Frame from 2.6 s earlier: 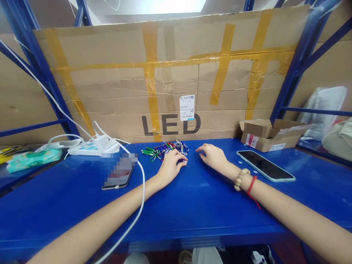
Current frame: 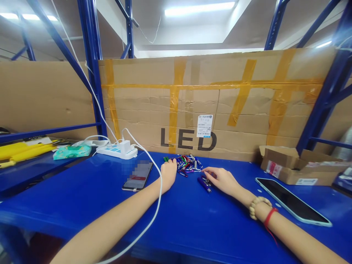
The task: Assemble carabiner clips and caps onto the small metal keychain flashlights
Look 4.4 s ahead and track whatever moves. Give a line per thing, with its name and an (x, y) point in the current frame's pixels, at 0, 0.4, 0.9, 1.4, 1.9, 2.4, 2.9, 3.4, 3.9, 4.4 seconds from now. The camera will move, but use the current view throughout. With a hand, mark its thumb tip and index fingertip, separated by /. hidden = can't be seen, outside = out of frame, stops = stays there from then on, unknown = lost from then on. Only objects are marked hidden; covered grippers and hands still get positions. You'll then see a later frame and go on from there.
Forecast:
green carabiner clip: hidden hidden hidden (181, 179) (185, 178) (189, 181) (199, 188) (200, 185) (198, 171) (203, 162)
left hand: (173, 165)/(173, 163) (178, 166)/(178, 163) (192, 171)/(188, 173) (179, 159)/(179, 162) (182, 168)/(182, 168) (183, 167)/(186, 170) (192, 175)/(190, 182) (196, 172)/(188, 187) (190, 162)/(186, 177) (194, 167)/(194, 173)
right hand: (206, 172)/(202, 173) (205, 173)/(202, 174) (205, 173)/(202, 173) (205, 174)/(202, 175) (205, 174)/(202, 174) (199, 175)/(198, 177) (194, 189)/(197, 190) (194, 187)/(198, 188) (200, 170)/(198, 178) (206, 162)/(202, 163)

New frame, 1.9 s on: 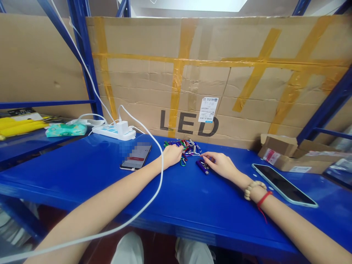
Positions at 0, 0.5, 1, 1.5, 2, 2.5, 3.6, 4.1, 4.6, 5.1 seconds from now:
green metal flashlight: hidden hidden (194, 170) (196, 166) hidden hidden (188, 150) (191, 154) stops
green carabiner clip: (183, 161) (188, 163) (197, 170) (199, 167) (198, 154) (204, 146) (197, 147) (202, 152) hidden hidden
left hand: (181, 151)/(181, 152) (182, 150)/(185, 153) (191, 158)/(189, 164) (196, 155)/(186, 168) (190, 145)/(184, 159) (195, 150)/(193, 156) (191, 146)/(190, 154) (198, 155)/(197, 153) (196, 154)/(198, 151) (197, 153)/(196, 150)
right hand: (204, 157)/(200, 158) (198, 158)/(197, 160) (193, 171)/(195, 172) (193, 169)/(196, 170) (200, 154)/(198, 161) (208, 145)/(202, 147) (201, 151)/(197, 153) (200, 153)/(197, 152) (199, 154)/(193, 152) (201, 156)/(199, 156)

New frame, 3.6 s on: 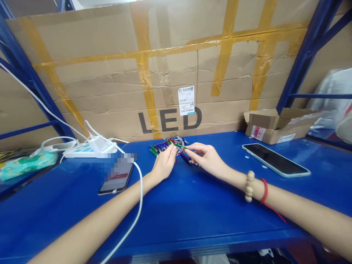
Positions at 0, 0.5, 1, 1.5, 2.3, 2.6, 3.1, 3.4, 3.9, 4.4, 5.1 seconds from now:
green metal flashlight: (173, 152) (178, 155) (178, 154) (177, 155) (178, 155) (179, 155) (181, 155) (182, 154) (183, 155) (179, 152) (184, 154)
green carabiner clip: (180, 147) (188, 149) hidden hidden hidden hidden (193, 150) (190, 148) (197, 142) hidden hidden
left hand: (175, 146)/(177, 155) (184, 154)/(184, 152) (182, 154)/(184, 150) (182, 152)/(181, 149) (183, 153)/(181, 159) (184, 154)/(184, 159) (185, 156)/(185, 155) (186, 157)/(186, 153) (187, 157)/(185, 155) (183, 153)/(182, 150) (185, 156)/(184, 155)
right hand: (185, 151)/(182, 153) (186, 152)/(183, 151) (185, 154)/(179, 152) (188, 154)/(186, 154) (185, 159)/(185, 159) (186, 158)/(185, 160) (189, 151)/(185, 150) (189, 151)/(184, 149) (196, 143)/(195, 149) (197, 149)/(191, 150) (188, 150)/(188, 158)

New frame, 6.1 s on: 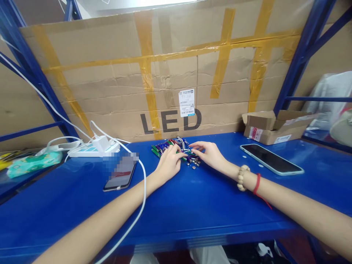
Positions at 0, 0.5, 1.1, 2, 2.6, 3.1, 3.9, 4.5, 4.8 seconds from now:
small silver button battery: (194, 167) (194, 167) (203, 178) hidden hidden hidden hidden hidden hidden
left hand: (178, 156)/(188, 157) (180, 158)/(186, 158) (179, 156)/(183, 157) (175, 156)/(168, 150) (176, 158)/(171, 151) stops
right hand: (192, 150)/(189, 147) (192, 150)/(193, 152) (200, 181)/(200, 180) (189, 156)/(190, 160) (190, 152)/(189, 153) (190, 144)/(203, 157) (194, 142)/(206, 155) (193, 144)/(205, 155) (191, 148)/(187, 150)

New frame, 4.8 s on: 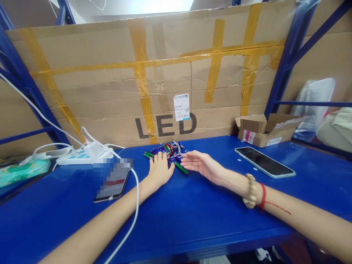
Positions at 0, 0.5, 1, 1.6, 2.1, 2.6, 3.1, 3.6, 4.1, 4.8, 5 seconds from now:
green metal flashlight: (149, 155) (145, 156) (141, 155) stops
left hand: (172, 162)/(167, 156) (172, 162)/(167, 156) (172, 161)/(166, 155) (141, 155)/(147, 155) (149, 160)/(151, 158) (150, 161)/(152, 159) (150, 160)/(152, 159) (149, 161)/(151, 161) (151, 171)/(153, 169) (181, 177)/(185, 176) (180, 177)/(183, 169)
right hand: (186, 153)/(182, 156) (182, 161)/(180, 157) (181, 164)/(179, 158) (181, 164)/(179, 158) (181, 163)/(179, 158) (181, 163)/(179, 158) (182, 162)/(180, 157) (182, 160)/(180, 156) (181, 161)/(180, 157) stops

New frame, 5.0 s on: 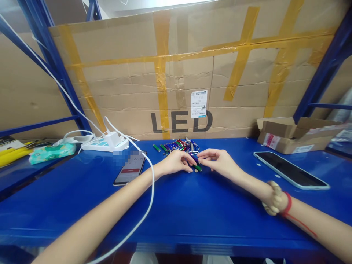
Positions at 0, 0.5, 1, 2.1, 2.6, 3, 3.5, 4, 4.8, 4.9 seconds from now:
green metal flashlight: (156, 148) (156, 148) (156, 148) hidden (158, 148) (162, 151) (161, 148) (184, 160) (191, 171) (190, 170)
left hand: (193, 173)/(197, 166) (194, 176)/(197, 170) (195, 164)/(193, 159) (155, 151)/(157, 149) (152, 152)/(159, 148) (163, 155)/(163, 151) (162, 151)/(161, 146) (196, 158)/(187, 153) (197, 162)/(195, 156) (195, 160)/(195, 154)
right hand: (197, 160)/(196, 158) (198, 172)/(197, 172) (207, 162)/(209, 161) (204, 169)/(202, 172) (204, 169)/(203, 171) (204, 170)/(202, 172) (203, 164)/(203, 166) (202, 158)/(198, 152) (201, 162)/(201, 161) (206, 160)/(205, 160)

